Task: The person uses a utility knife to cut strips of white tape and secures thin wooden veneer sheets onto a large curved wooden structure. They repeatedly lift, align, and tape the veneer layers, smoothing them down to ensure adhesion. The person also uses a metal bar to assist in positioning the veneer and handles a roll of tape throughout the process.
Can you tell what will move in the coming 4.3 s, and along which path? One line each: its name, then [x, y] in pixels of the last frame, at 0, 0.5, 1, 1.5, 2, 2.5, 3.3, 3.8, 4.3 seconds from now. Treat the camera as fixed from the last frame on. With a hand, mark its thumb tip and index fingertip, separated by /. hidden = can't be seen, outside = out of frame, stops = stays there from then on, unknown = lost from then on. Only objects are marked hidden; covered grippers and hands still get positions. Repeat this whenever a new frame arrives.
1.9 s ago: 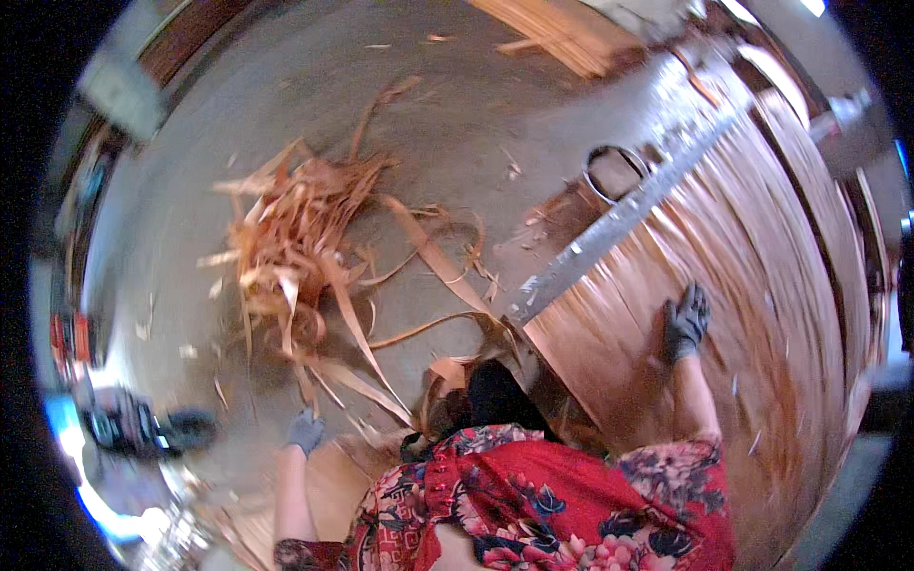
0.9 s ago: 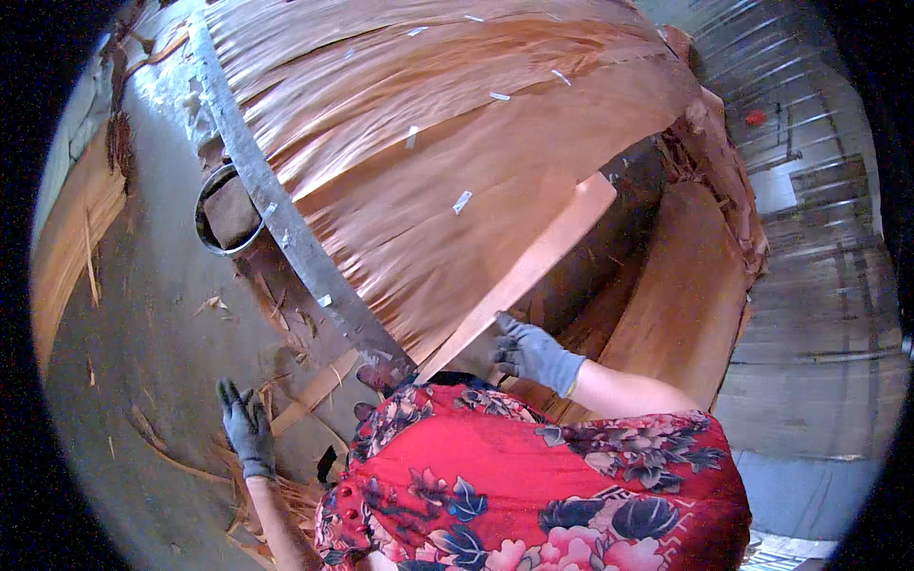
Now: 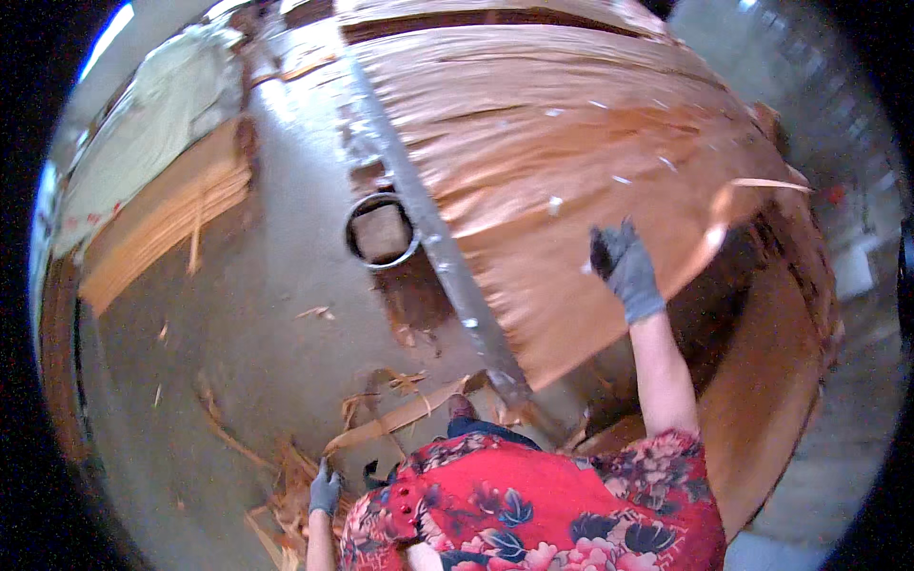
long narrow veneer strip: [713, 240] [666, 226] hidden hidden hidden hidden hidden hidden hidden
white tape strip: hidden hidden [359, 146] [339, 141] [343, 164] [367, 198] [391, 253] [388, 276] hidden
left hand: [337, 475]/[322, 458] [313, 388]/[306, 376] [353, 166]/[349, 156] [332, 170]/[336, 177] [333, 202]/[341, 207] [328, 213]/[327, 204] [355, 231]/[352, 235] [364, 231]/[361, 231] [312, 213]/[314, 219]
right hand: [630, 221]/[606, 224] [484, 188]/[487, 185] [488, 215]/[499, 204] [481, 216]/[489, 204] [333, 222]/[331, 216] [352, 201]/[382, 184] [439, 302]/[467, 301] [351, 254]/[384, 242] [317, 214]/[339, 191]

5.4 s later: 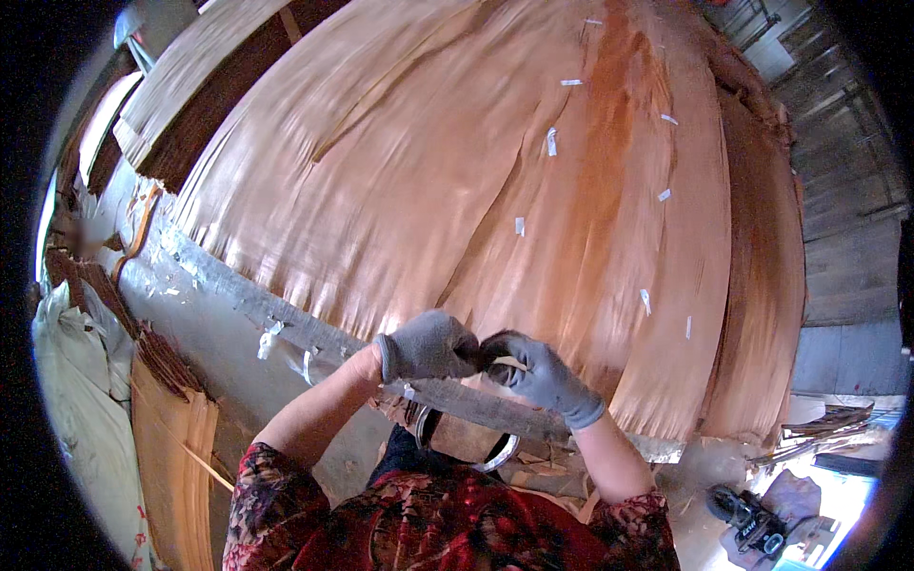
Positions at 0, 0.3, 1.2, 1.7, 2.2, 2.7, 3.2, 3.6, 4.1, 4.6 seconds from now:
white tape strip: [507, 364] [529, 355] [561, 292] [563, 281] [488, 215] [575, 300] [576, 260] [575, 260] [538, 203] [508, 369]
left hand: [473, 368]/[463, 360] [469, 300]/[447, 296] [457, 255]/[458, 204] [454, 255]/[453, 199] [472, 204]/[466, 151] [511, 187]/[497, 144] [503, 180]/[504, 142] [520, 144]/[522, 102] [561, 148]/[551, 109] [414, 303]/[380, 257]
right hand: [486, 370]/[486, 357] [482, 325]/[484, 328] [504, 206]/[519, 221] [488, 213]/[524, 222] [508, 208]/[519, 205] [518, 226]/[533, 236] [523, 161]/[543, 164] [540, 169]/[552, 172] [551, 206]/[553, 213] [512, 366]/[527, 372]

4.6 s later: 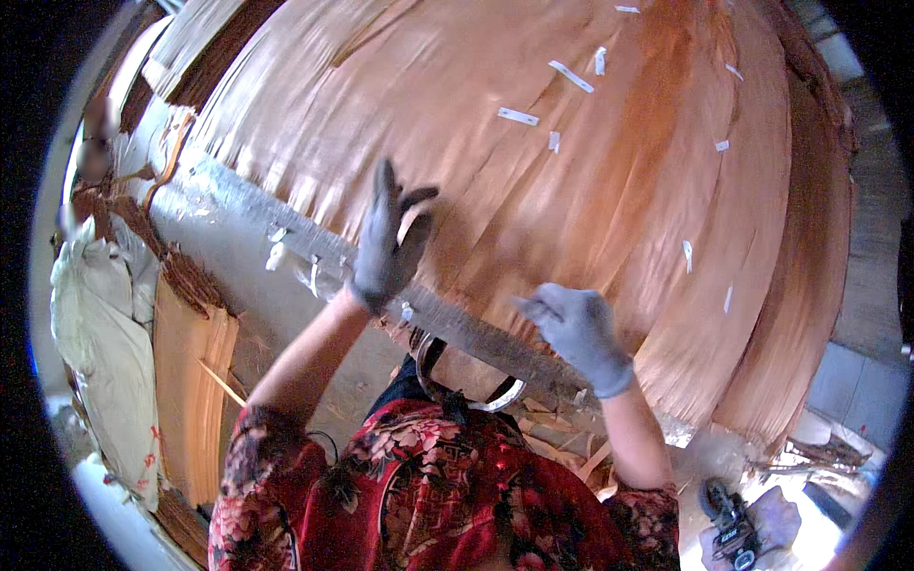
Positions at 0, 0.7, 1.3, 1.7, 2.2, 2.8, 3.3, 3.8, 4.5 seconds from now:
white tape strip: [521, 304] [456, 281] [472, 324] [492, 212] [496, 212] [500, 213] hidden hidden [599, 357]
left hand: [424, 216]/[387, 160] [433, 307]/[433, 267] [487, 244]/[458, 186] [480, 250]/[468, 205] [506, 195]/[506, 148] [449, 202]/[439, 161] [460, 203]/[463, 156] [518, 154]/[500, 100] [479, 235]/[463, 182]
right hand: [526, 300]/[543, 311] [480, 290]/[492, 299] [477, 320]/[497, 327] [499, 211]/[523, 232] [519, 224]/[537, 230] [519, 210]/[530, 231] [485, 173]/[518, 180] [502, 198]/[511, 200] [600, 370]/[585, 377]

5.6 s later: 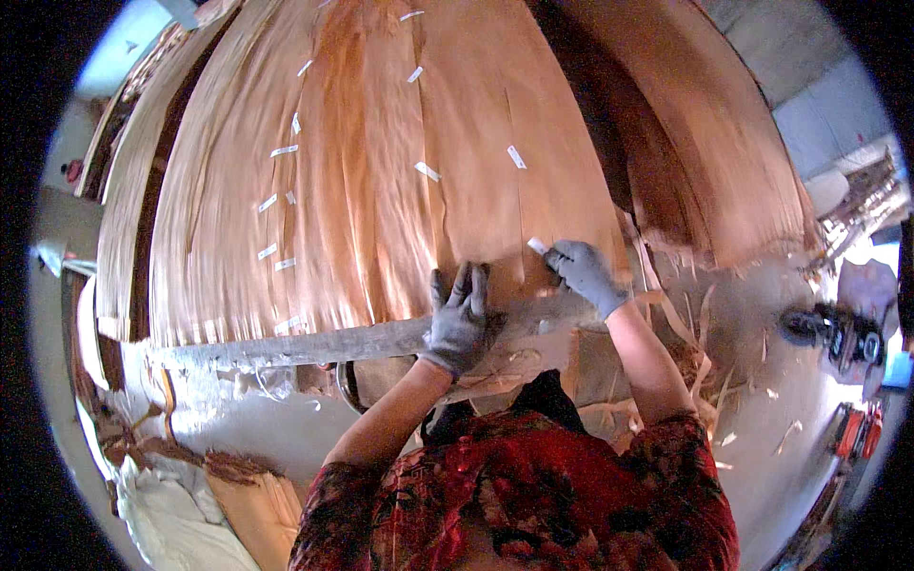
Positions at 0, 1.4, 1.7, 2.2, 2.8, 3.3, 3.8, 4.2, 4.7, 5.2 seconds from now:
white tape strip: [538, 247] hidden [556, 213] [629, 124] [635, 57] outside outside outside hidden hidden
left hand: [496, 311]/[475, 264] [533, 234]/[508, 195] [512, 241]/[491, 208] [513, 244]/[501, 215] [540, 70]/[506, 54] [532, 28]/[501, 14] outside outside outside outside
right hand: [552, 254]/[556, 265] [548, 258]/[551, 257] [564, 218]/[574, 225] [639, 125]/[637, 130] [632, 55]/[636, 64] outside outside outside outside outside

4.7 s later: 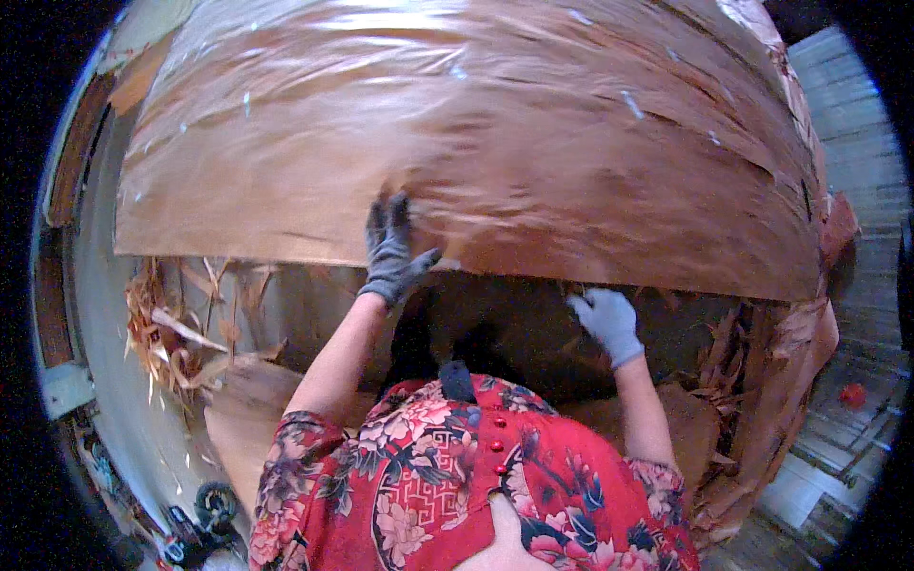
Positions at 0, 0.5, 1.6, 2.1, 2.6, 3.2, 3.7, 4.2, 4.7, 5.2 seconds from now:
black utility knife: hidden hidden [790, 183] [790, 183] [790, 183] [790, 183] [790, 183] [790, 196] [794, 115] [767, 102]
left hand: [437, 250]/[401, 194] [472, 217]/[460, 168] [669, 209]/[678, 187] [758, 217]/[762, 198] [770, 258]/[774, 236] [793, 190]/[803, 177] [790, 191]/[795, 183] [791, 199]/[792, 198] [799, 122]/[799, 113] [802, 205]/[806, 216]
right hand: [571, 302]/[586, 304] [609, 366]/[611, 374] [727, 382]/[724, 385] [729, 393]/[725, 395] [786, 317]/[784, 319] [792, 273]/[789, 272] [791, 174]/[789, 175] [788, 142]/[785, 143] [796, 119]/[792, 121] [772, 109]/[767, 99]

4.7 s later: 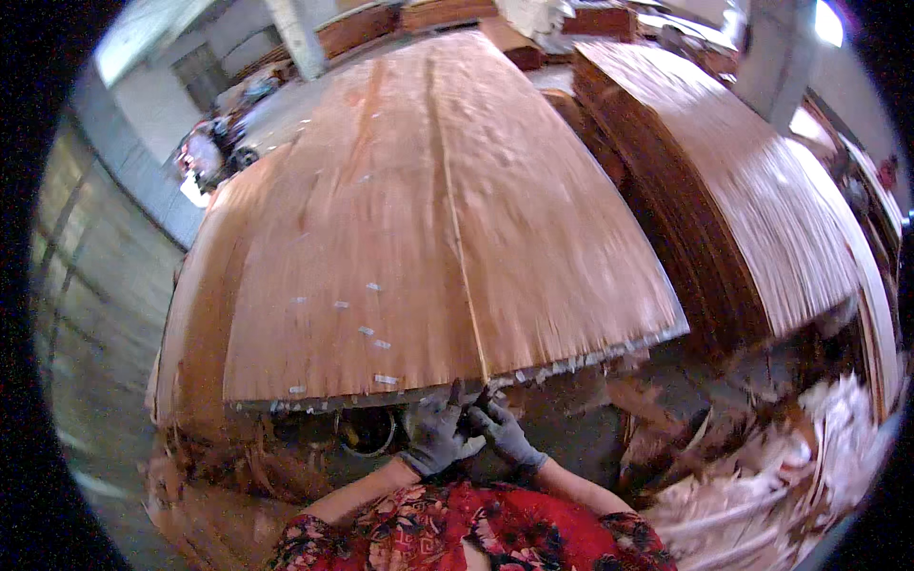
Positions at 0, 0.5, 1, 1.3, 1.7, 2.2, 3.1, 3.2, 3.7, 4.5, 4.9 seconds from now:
black utility knife: [478, 405] [485, 347] [485, 344] [485, 342] [459, 327] [658, 393] [745, 435] [760, 402] [745, 316] [679, 185] [653, 155]
left hand: [464, 420]/[464, 390] [322, 437]/[297, 422] [282, 405]/[256, 403] [284, 416]/[264, 412] [293, 417]/[280, 410] [369, 399]/[354, 382] [586, 299]/[575, 267] [586, 302]/[575, 269] [590, 324]/[575, 290] [589, 265]/[558, 250] [526, 138]/[511, 121]
right hand: [472, 415]/[464, 407] [479, 364]/[491, 343] [501, 405]/[506, 408] [473, 358]/[475, 359] [461, 340]/[467, 339] [643, 394]/[640, 395] [739, 434]/[737, 433] [753, 406]/[752, 404] [744, 320]/[743, 321] [677, 185]/[679, 189] [653, 155]/[655, 159]

